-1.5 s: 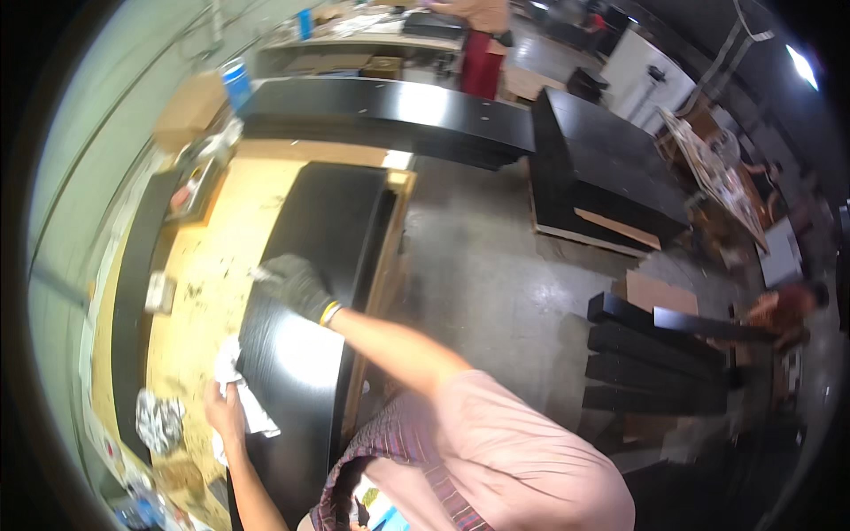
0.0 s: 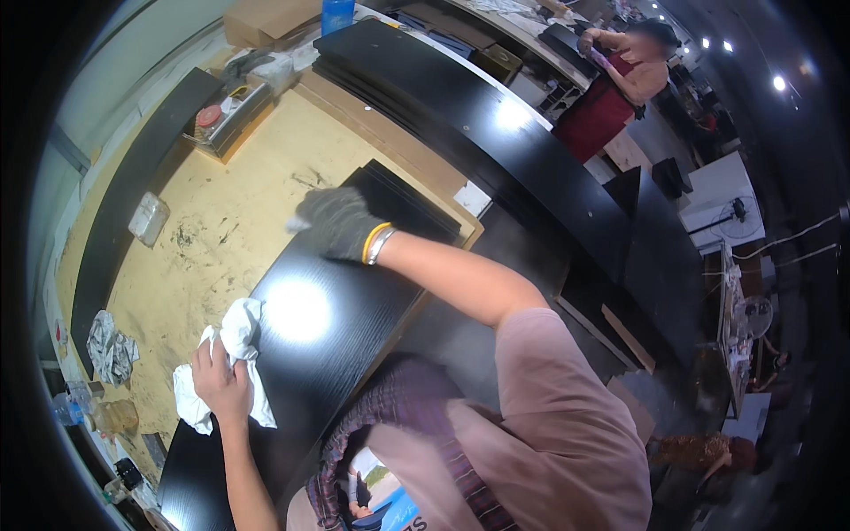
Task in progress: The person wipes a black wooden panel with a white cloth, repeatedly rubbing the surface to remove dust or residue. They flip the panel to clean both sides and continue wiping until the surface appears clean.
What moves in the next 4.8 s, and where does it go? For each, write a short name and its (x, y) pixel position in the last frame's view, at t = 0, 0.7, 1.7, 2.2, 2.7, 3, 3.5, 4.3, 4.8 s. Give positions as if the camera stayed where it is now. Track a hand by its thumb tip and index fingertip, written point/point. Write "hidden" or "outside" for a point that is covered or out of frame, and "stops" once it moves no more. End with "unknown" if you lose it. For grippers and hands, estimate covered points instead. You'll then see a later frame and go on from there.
white wiping cloth: (226, 369) (228, 361) (224, 362) (221, 360) (222, 356) (223, 355) (212, 377) (172, 459) (173, 457)
small gray sanding block: (296, 223) (351, 169) (432, 209) (458, 250) (402, 319) (456, 249) (354, 364) (296, 435) (368, 369)
left hand: (231, 364)/(218, 338) (238, 361)/(225, 331) (226, 358)/(214, 331) (223, 350)/(212, 327) (222, 346)/(211, 324) (224, 347)/(213, 324) (210, 375)/(198, 350) (169, 444)/(157, 432) (170, 445)/(156, 433)
right hand: (304, 223)/(314, 216) (354, 165)/(361, 161) (443, 216)/(443, 212) (459, 263)/(455, 243) (410, 334)/(402, 307) (444, 274)/(449, 249) (371, 377)/(356, 359) (304, 447)/(299, 429) (363, 384)/(363, 360)

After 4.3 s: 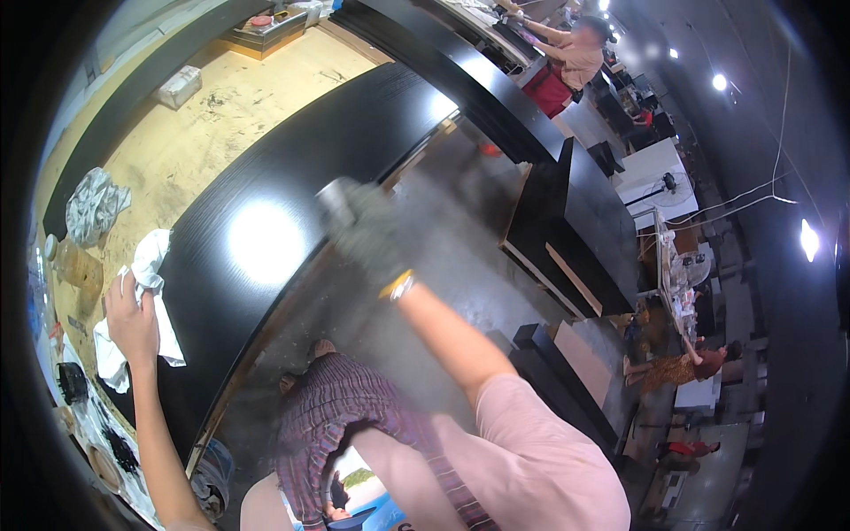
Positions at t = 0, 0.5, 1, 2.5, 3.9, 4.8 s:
white wiping cloth: (138, 313) (140, 312) (134, 319) (144, 394) (330, 163) (400, 105)
small gray sanding block: (333, 202) (399, 165) (253, 317) (137, 421) hidden hidden
left hand: (140, 290)/(132, 269) (140, 296)/(130, 273) (135, 307)/(127, 281) (150, 439)/(133, 427) (165, 285)/(155, 252) (347, 193)/(336, 191)
right hand: (336, 220)/(340, 194) (392, 181)/(396, 158) (275, 328)/(265, 299) (186, 439)/(170, 410) (330, 163)/(339, 158) (389, 111)/(398, 101)

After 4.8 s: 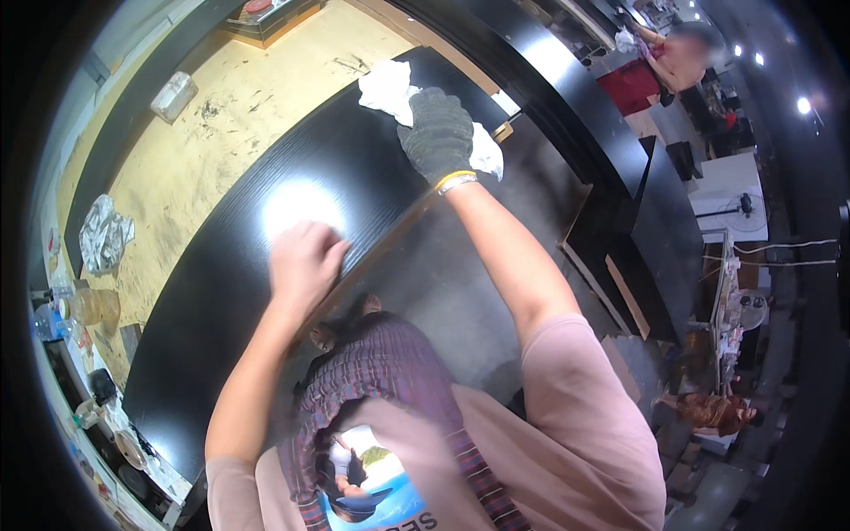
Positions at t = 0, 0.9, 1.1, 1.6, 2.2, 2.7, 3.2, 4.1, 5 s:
white wiping cloth: (418, 113) (423, 111) (425, 115) (215, 302) (355, 124) (364, 120) (419, 82) (338, 118) (379, 194)
left hand: (334, 250)/(319, 249) (349, 260)/(337, 263) (258, 306)/(246, 309) (166, 321)/(164, 314) (180, 316)/(180, 312) (191, 309)/(191, 304) (190, 315)/(190, 309) (346, 153)/(348, 117) (391, 225)/(407, 186)
right hand: (403, 121)/(416, 107) (407, 121)/(420, 104) (412, 121)/(424, 106) (209, 334)/(192, 311) (321, 139)/(330, 134) (342, 126)/(340, 117) (392, 72)/(388, 70) (414, 59)/(422, 61) (434, 67)/(427, 57)

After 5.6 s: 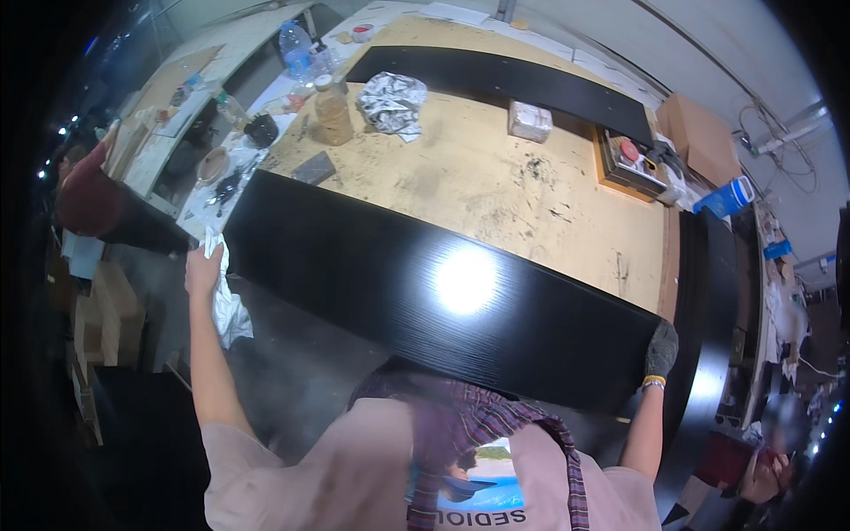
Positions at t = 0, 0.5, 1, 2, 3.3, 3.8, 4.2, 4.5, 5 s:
long black wooden panel: (432, 295) (462, 303) (479, 273) (464, 283) (452, 304) stops
white wiping cloth: (226, 295) (247, 303) (233, 251) (491, 332) (316, 274) (309, 252) (325, 248) (330, 252) (336, 271)
white-capped bottle of amber liquid: (332, 113) (332, 113) (332, 113) (332, 113) (341, 108) (332, 133) (387, 127) (394, 120) (382, 137)
left hand: (217, 248)/(207, 247) (228, 243)/(223, 240) (221, 192)/(221, 196) (479, 362)/(514, 360) (283, 251)/(307, 240) (282, 221)/(304, 213) (307, 210)/(327, 202) (314, 218)/(333, 208) (336, 302)/(357, 269)
right hand: (661, 325)/(662, 323) (693, 315)/(692, 315) (721, 310)/(718, 306) (690, 299)/(680, 310) (329, 111)/(353, 80) (325, 144)/(324, 130) (346, 180)/(347, 168) (352, 173)/(355, 165) (353, 147)/(371, 126)

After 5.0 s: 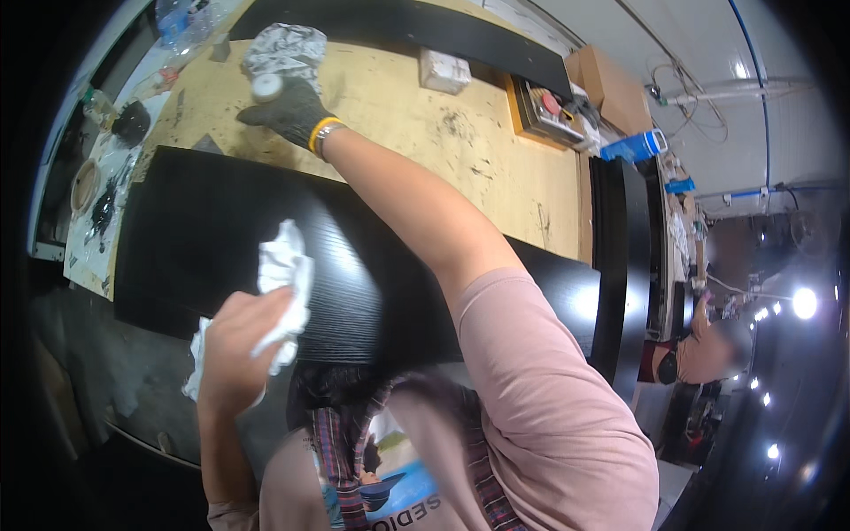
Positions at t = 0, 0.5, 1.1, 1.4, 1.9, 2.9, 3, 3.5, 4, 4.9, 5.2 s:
long black wooden panel: (352, 272) (352, 272) (383, 263) (377, 270) (381, 270) (406, 307) (404, 320) (442, 309) (525, 316) (621, 341) (623, 351)
white wiping cloth: (266, 305) (392, 334) (464, 323) (425, 304) (331, 319) (270, 409) (276, 458) (257, 462) (469, 345) (581, 338) (573, 346)
white-capped bottle of amber liquid: (276, 106) (270, 128) stops
left hand: (278, 342)/(291, 297) (405, 358)/(437, 349) (440, 348)/(468, 341) (419, 340)/(454, 321) (337, 346)/(348, 324) (152, 361)/(209, 326) (137, 416)/(177, 350) (173, 387)/(190, 360) (532, 244)/(528, 249) (606, 326)/(603, 324) (593, 330)/(590, 325)
right hand: (241, 127)/(260, 94) (571, 230)/(585, 220) (585, 276)/(589, 274) (584, 276)/(588, 275) (582, 277)/(590, 275) (688, 314)/(675, 315) (683, 322)/(677, 312) (661, 350)/(658, 333) (566, 481)/(576, 464) (600, 449)/(607, 445) (604, 454)/(606, 454)

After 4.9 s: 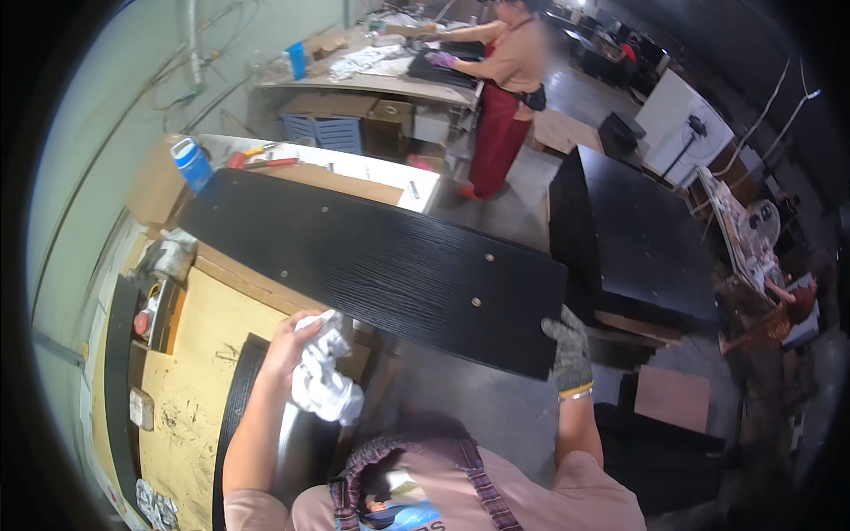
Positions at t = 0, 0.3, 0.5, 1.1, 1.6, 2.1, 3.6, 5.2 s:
long black wooden panel: (372, 265) (387, 264) (389, 268) (391, 267) (383, 259) (351, 253) (313, 249) (313, 249)
white wiping cloth: (324, 372) (324, 397) (341, 410) (505, 368) (461, 366) (341, 330) (286, 391) outside
left hand: (320, 321)/(324, 318) (310, 361)/(314, 351) (333, 378)/(336, 367) (516, 394)/(538, 377) (462, 326)/(464, 343) (328, 266)/(333, 294) (287, 381)/(277, 365) outside
right hand: (545, 325)/(549, 302) (570, 296)/(575, 287) (531, 296)/(541, 285) (533, 264)/(550, 248) (515, 250)/(516, 247) (441, 226)/(446, 226) (363, 214)/(359, 198) (302, 341)/(314, 327)

